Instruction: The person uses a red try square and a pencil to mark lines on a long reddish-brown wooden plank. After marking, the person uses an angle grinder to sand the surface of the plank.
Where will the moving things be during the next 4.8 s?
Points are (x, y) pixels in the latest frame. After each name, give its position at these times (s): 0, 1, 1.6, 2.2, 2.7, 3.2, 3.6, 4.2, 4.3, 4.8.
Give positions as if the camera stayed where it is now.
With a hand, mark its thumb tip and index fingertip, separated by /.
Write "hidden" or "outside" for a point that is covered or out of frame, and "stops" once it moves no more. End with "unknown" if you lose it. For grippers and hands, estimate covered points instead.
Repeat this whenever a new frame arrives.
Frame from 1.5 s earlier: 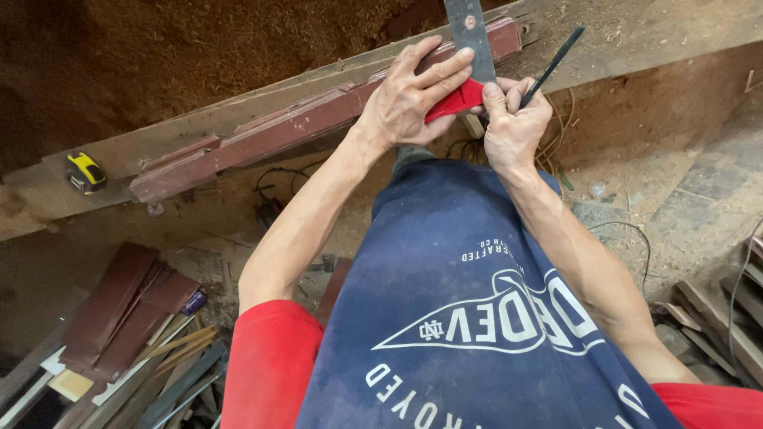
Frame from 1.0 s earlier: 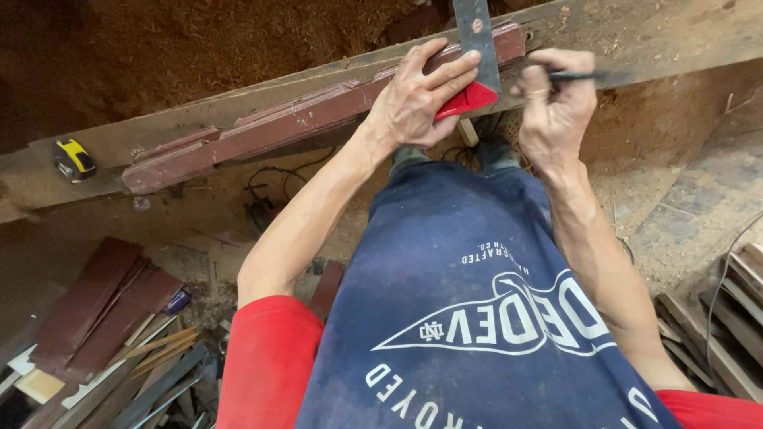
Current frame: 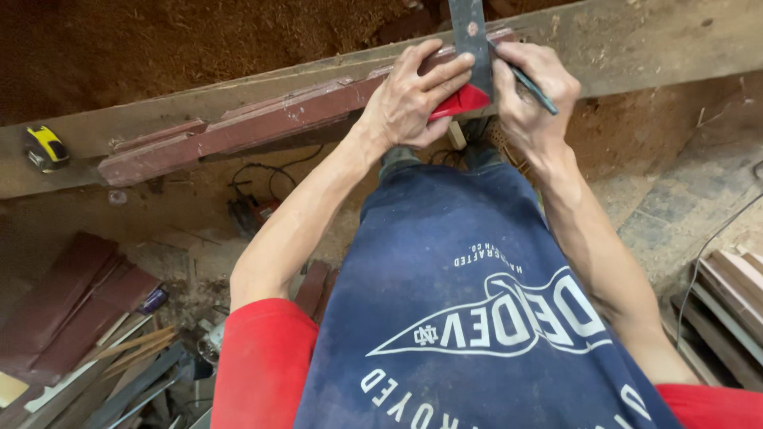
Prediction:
try square with red handle: (472, 64) (229, 135) (243, 118) (282, 91) (294, 89) (390, 86) (391, 82) (390, 83) stops
dark pencil: (525, 80) hidden (358, 113) (427, 38) (434, 47) (560, 63) (573, 37) (560, 49) (558, 50) (638, 32)
long reddish-brown wooden plank frame: (312, 110) (247, 131) (285, 110) (335, 79) (348, 64) (306, 85) stops
left hand: (442, 119)/(464, 76) (236, 124)/(257, 131) (285, 95)/(257, 128) (301, 101)/(293, 71) (340, 104)/(299, 40) (440, 71)/(414, 61) (432, 66)/(408, 65) (435, 68)/(402, 64) stops
right hand: (506, 69)/(506, 54) (326, 164)/(328, 132) (352, 129)/(346, 109) (438, 62)/(448, 27) (449, 73)/(454, 28) (560, 50)/(574, 61) (540, 41)/(537, 35) (535, 49)/(534, 37) (535, 49)/(535, 38) (598, 20)/(559, 28)

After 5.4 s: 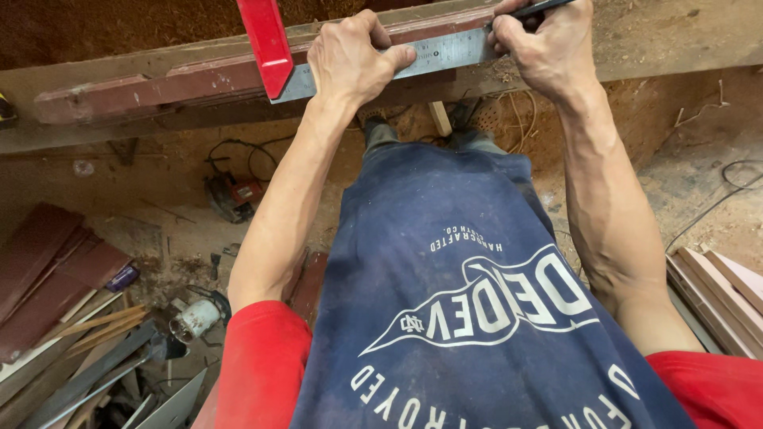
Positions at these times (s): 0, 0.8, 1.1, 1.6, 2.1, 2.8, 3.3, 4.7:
try square with red handle: (355, 68) (356, 72) (369, 57) (465, 25) (482, 27) (473, 32) (477, 32) (474, 22)
dark pencil: (539, 7) (558, 9) (635, 9) (517, 62) (529, 49) (566, 66) (520, 77) (530, 79)
long reddish-brown wooden plank frame: (272, 72) (272, 72) (272, 72) (272, 72) (313, 60) (307, 68) stops
left hand: (412, 54)/(382, 46) (414, 58)/(384, 50) (412, 18)/(388, 22) outside (443, 92)/(473, 41) (438, 90)/(463, 40) stops
right hand: (505, 23)/(495, 22) (507, 25)/(498, 20) outside/(560, 12) (464, 88)/(487, 103) (473, 72)/(491, 91) (521, 50)/(530, 46) (506, 48)/(508, 35) (512, 51)/(514, 45)

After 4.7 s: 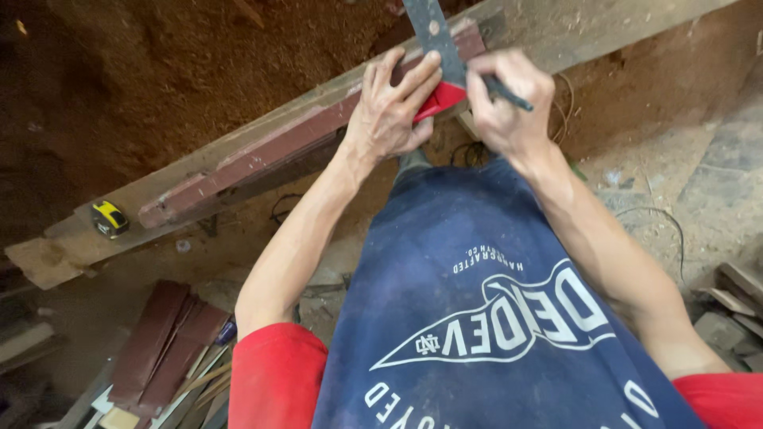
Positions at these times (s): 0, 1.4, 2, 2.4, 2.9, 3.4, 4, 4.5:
try square with red handle: (439, 50) (493, 19) (471, 17) outside outside (368, 9) outside (424, 7)
dark pencil: (503, 91) (569, 49) (536, 20) outside outside outside outside outside
long reddish-brown wooden plank frame: (315, 129) (305, 125) (308, 148) (323, 152) (317, 174) (332, 177) (294, 156) (292, 160)
left hand: (423, 120)/(434, 70) (397, 99)/(380, 86) (399, 88)/(371, 84) (385, 79)/(370, 75) (381, 72)/(366, 77) (352, 169)/(328, 144) (333, 138)/(313, 102) (360, 149)/(326, 115)
right hand: (477, 70)/(476, 64) (502, 81)/(536, 83) (489, 46)/(511, 62) (465, 19)/(479, 32) outside outside outside outside

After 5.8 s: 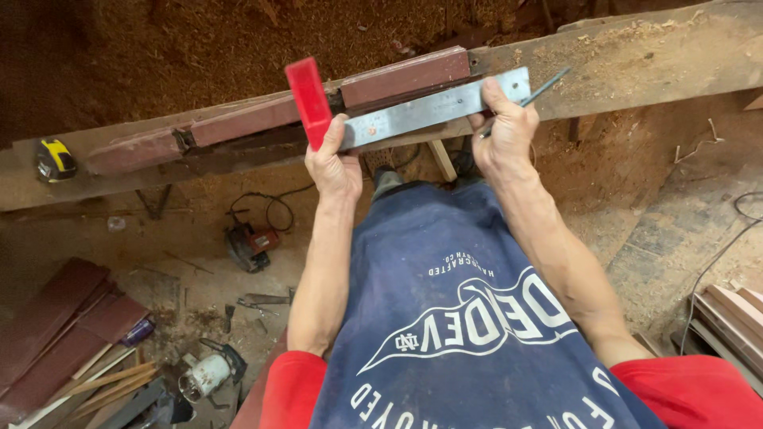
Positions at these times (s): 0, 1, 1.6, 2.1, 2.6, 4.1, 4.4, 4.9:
try square with red handle: (393, 119) (354, 108) (355, 110) (349, 113) (349, 112) (411, 85) (467, 81) (465, 70)
dark pencil: (527, 101) (524, 68) (531, 46) (510, 52) (509, 50) (511, 94) (526, 104) (515, 91)
long reddish-brown wooden plank frame: (284, 112) (284, 112) (284, 112) (284, 112) (284, 112) (284, 112) (284, 112) (343, 101)
left hand: (336, 121)/(329, 110) (360, 98)/(344, 91) (362, 101)/(346, 94) (362, 100)/(347, 93) (362, 101)/(346, 93) (405, 85)/(425, 76) (446, 70)/(470, 32) (434, 125)/(458, 90)
right hand: (494, 79)/(503, 76) (477, 81)/(500, 93) (501, 58)/(502, 78) (467, 60)/(467, 52) (467, 62)/(467, 56) (472, 125)/(494, 122) (482, 124)/(499, 131) (470, 109)/(487, 121)

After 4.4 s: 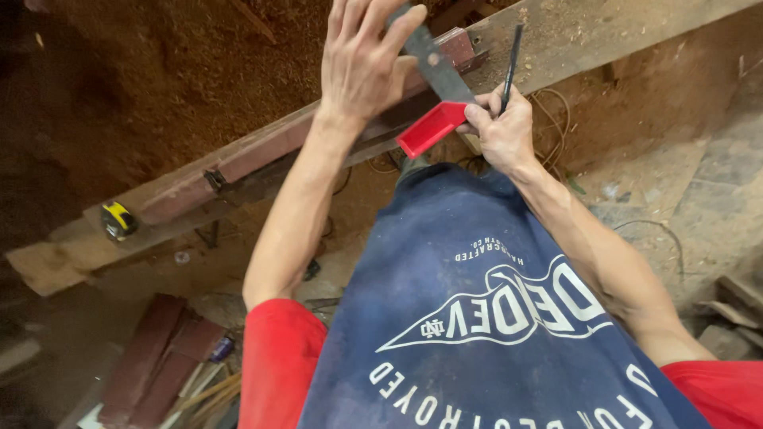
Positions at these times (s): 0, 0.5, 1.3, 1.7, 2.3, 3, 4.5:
dark pencil: (510, 72) (497, 59) (493, 60) (493, 61) (492, 63) (491, 59) (481, 65)
long reddish-brown wooden plank frame: (308, 126) (315, 123) (303, 132) (302, 134) (301, 136) (305, 136) (295, 141)
left hand: (410, 63)/(420, 17) (417, 118)/(431, 77) (414, 122)/(421, 77) stops
right hand: (467, 105)/(488, 109) (453, 91)/(474, 99) (446, 90)/(468, 101) (446, 89)/(467, 103) (445, 92)/(467, 104) (445, 92)/(466, 103) (453, 58)/(453, 51)

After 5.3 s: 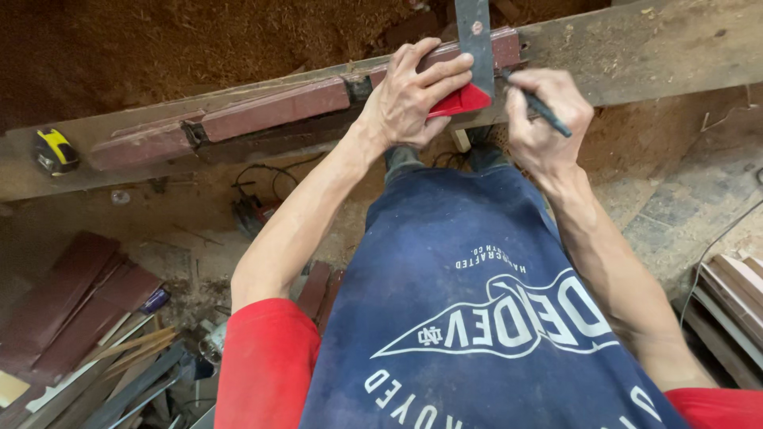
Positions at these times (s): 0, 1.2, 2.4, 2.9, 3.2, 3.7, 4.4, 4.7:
try square with red handle: (476, 60) (378, 113) (376, 158) (381, 118) stops
dark pencil: (539, 107) (596, 91) (584, 110) (569, 103) (569, 102) (565, 101) (574, 95) (574, 97)
long reddish-brown wooden plank frame: (310, 101) (308, 122) stops
left hand: (445, 115)/(467, 73) (319, 144)/(320, 143) (351, 201)/(289, 169) (335, 134)/(304, 109) (335, 125)/(306, 104) (331, 127)/(303, 105) (334, 126)/(308, 109) (333, 128)/(309, 111)
right hand: (516, 87)/(514, 75) (541, 79)/(564, 96) (533, 89)/(562, 107) (520, 84)/(546, 101) (520, 87)/(546, 102) (515, 86)/(540, 103) (522, 83)/(551, 92) (524, 86)/(549, 93)

